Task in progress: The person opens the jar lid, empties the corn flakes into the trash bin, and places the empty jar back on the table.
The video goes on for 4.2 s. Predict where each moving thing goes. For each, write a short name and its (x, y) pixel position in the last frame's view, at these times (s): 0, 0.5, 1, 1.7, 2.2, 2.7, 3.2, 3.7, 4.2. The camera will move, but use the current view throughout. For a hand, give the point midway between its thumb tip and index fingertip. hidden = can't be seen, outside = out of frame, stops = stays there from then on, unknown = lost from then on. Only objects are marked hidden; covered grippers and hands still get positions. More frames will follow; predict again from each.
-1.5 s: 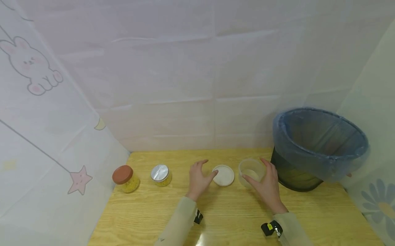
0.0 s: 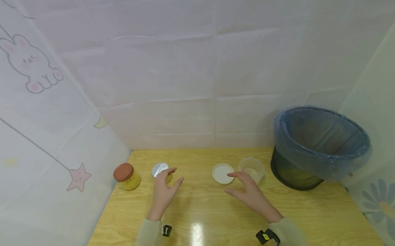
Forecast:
clear plastic jar of corn flakes: (163, 177) (163, 177) (164, 177) (165, 174) (171, 171) (182, 171) (197, 176) (209, 181) (219, 187)
silver metal jar lid: (160, 169) (160, 169) (161, 170) (164, 167) (170, 164) (181, 164) (196, 170) (209, 175) (214, 178)
left hand: (184, 175) (169, 170) (166, 170) (169, 169) (176, 165) (188, 165) (204, 172) (215, 177) (220, 180)
right hand: (230, 183) (217, 191) (212, 195) (213, 194) (213, 193) (215, 192) (216, 188) stops

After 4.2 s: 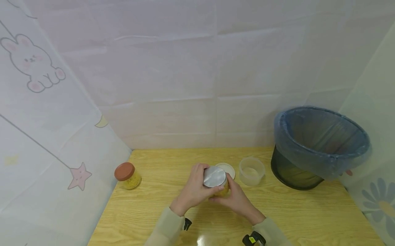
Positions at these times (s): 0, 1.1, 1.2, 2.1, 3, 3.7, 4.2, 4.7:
silver metal jar lid: (214, 177) (215, 181) (215, 180) (214, 177) (215, 175) (216, 176) (217, 175) (221, 172)
right hand: (217, 186) (216, 191) (215, 190) (215, 187) (218, 184) (218, 185) (220, 182) (222, 180)

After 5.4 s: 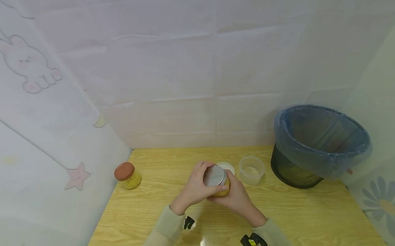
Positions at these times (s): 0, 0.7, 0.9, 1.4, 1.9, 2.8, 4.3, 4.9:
silver metal jar lid: (215, 176) (221, 171) (218, 173) (214, 178) (214, 177) (214, 177) (213, 180) (211, 183)
right hand: (216, 185) (223, 180) (220, 182) (215, 188) (217, 186) (218, 187) (218, 189) (214, 194)

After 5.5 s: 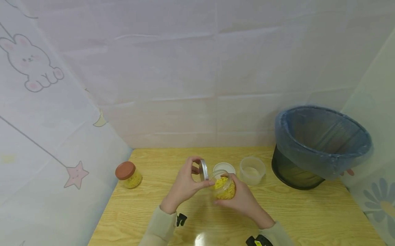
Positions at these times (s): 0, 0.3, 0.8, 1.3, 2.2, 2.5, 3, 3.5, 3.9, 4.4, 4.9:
clear plastic jar of corn flakes: (224, 187) (227, 184) (236, 179) (252, 173) (284, 165) (297, 161) (316, 157) (334, 157) (352, 155) (363, 151) (363, 147)
silver metal jar lid: (204, 170) (201, 171) (197, 170) stops
left hand: (213, 172) (212, 171) (206, 170) (201, 170) stops
right hand: (221, 190) (226, 186) (234, 179) (253, 173) (286, 165) (298, 161) (316, 157) (333, 155) (353, 152) (371, 147) (369, 144)

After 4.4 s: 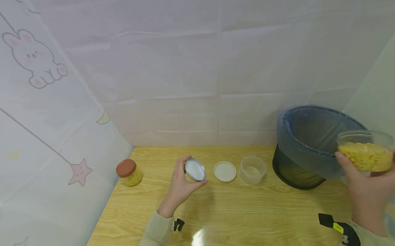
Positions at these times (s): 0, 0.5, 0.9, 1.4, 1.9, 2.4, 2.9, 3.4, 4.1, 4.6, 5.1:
clear plastic jar of corn flakes: (365, 152) (365, 147) (365, 145) (367, 143) (366, 141) stops
right hand: (374, 148) (372, 144) (377, 143) (379, 145) (379, 147) (375, 145) (375, 145) (378, 146) (381, 146) (383, 146) (385, 148)

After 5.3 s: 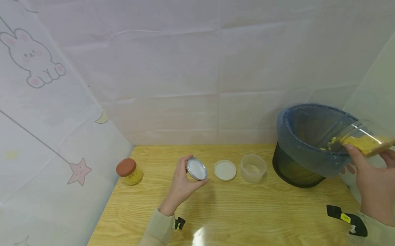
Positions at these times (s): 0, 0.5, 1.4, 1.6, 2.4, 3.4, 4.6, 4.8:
clear plastic jar of corn flakes: (365, 138) (366, 138) (365, 139) (365, 139) (363, 139) (360, 138) (357, 138) (356, 137)
right hand: (386, 146) (388, 148) (385, 144) (383, 144) (382, 144) (378, 140) (377, 143) (374, 145)

